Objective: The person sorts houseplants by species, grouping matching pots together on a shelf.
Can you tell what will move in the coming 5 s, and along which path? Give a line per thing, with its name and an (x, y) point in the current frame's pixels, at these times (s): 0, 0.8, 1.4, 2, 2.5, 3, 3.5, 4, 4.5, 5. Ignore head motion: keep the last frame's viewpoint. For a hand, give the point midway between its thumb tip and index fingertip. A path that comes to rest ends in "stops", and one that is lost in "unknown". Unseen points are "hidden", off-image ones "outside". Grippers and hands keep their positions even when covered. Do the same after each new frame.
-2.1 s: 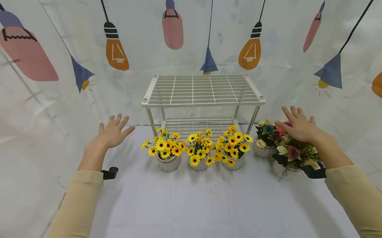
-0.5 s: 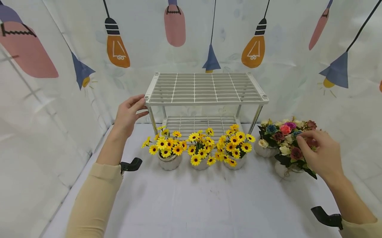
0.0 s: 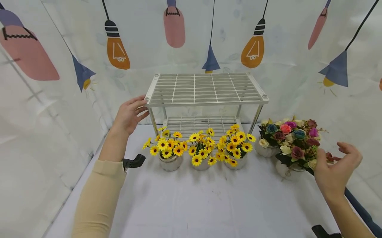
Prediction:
white pot of burgundy, cream and teal roses: (295, 157) (295, 157) (297, 156) (301, 151) (312, 143) (312, 121) (289, 92) (251, 67) (210, 59) (183, 59)
right hand: (329, 146) (298, 167) (291, 163) (292, 161) (302, 152) (300, 130) (276, 105) (239, 81) (202, 74) (175, 73)

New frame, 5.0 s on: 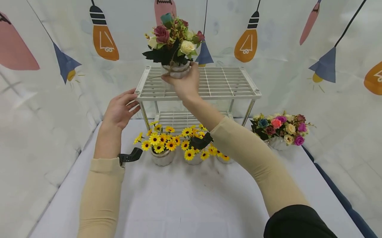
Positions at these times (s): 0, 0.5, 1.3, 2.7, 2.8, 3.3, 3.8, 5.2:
white pot of burgundy, cream and teal roses: (175, 51) (160, 53) stops
right hand: (167, 66) (155, 66) (168, 66) (252, 131) (257, 136) (263, 145) (258, 141) (260, 137)

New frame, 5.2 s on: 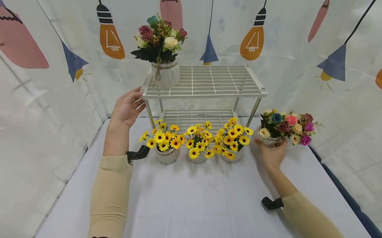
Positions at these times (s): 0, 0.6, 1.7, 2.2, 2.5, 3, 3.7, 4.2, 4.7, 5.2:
white pot of coral, teal and cream roses: (273, 128) (286, 122) (282, 80) (245, 61) (224, 56) (203, 54) stops
right hand: (265, 136) (276, 128) (268, 90) (233, 75) (215, 70) (197, 65) (201, 65) (225, 79) (251, 97) (268, 130)

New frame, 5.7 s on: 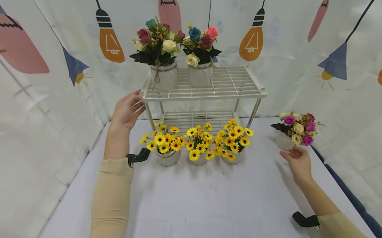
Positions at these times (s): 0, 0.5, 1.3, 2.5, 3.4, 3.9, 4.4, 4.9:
white pot of magenta and peach roses: (294, 131) (293, 130) (293, 130) (299, 126) (306, 100) (306, 75) (285, 56) (259, 51)
right hand: (284, 150) (288, 141) (288, 138) (291, 134) (296, 107) (294, 85) (270, 67) (249, 61)

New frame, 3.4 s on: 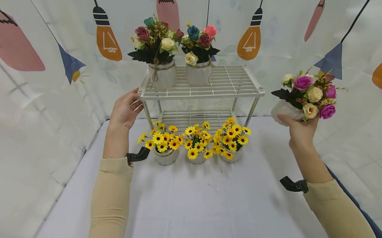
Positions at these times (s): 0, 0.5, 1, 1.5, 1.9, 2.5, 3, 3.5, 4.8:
white pot of magenta and peach roses: (303, 99) (304, 74) (283, 56) (257, 50) (241, 52) stops
right hand: (293, 106) (291, 84) (268, 66) (247, 60) (235, 63) (236, 63) (253, 71) (268, 99) (237, 152)

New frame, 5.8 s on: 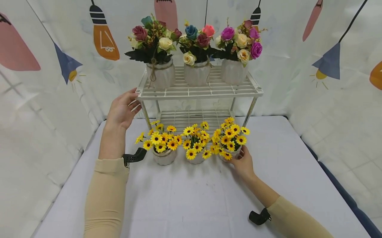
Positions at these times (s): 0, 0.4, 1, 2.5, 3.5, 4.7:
white pot of yellow sunflowers: (229, 140) (233, 139) (234, 129) (227, 118) stops
right hand: (227, 150) (229, 150) (230, 140) (224, 130) (204, 161) (190, 151)

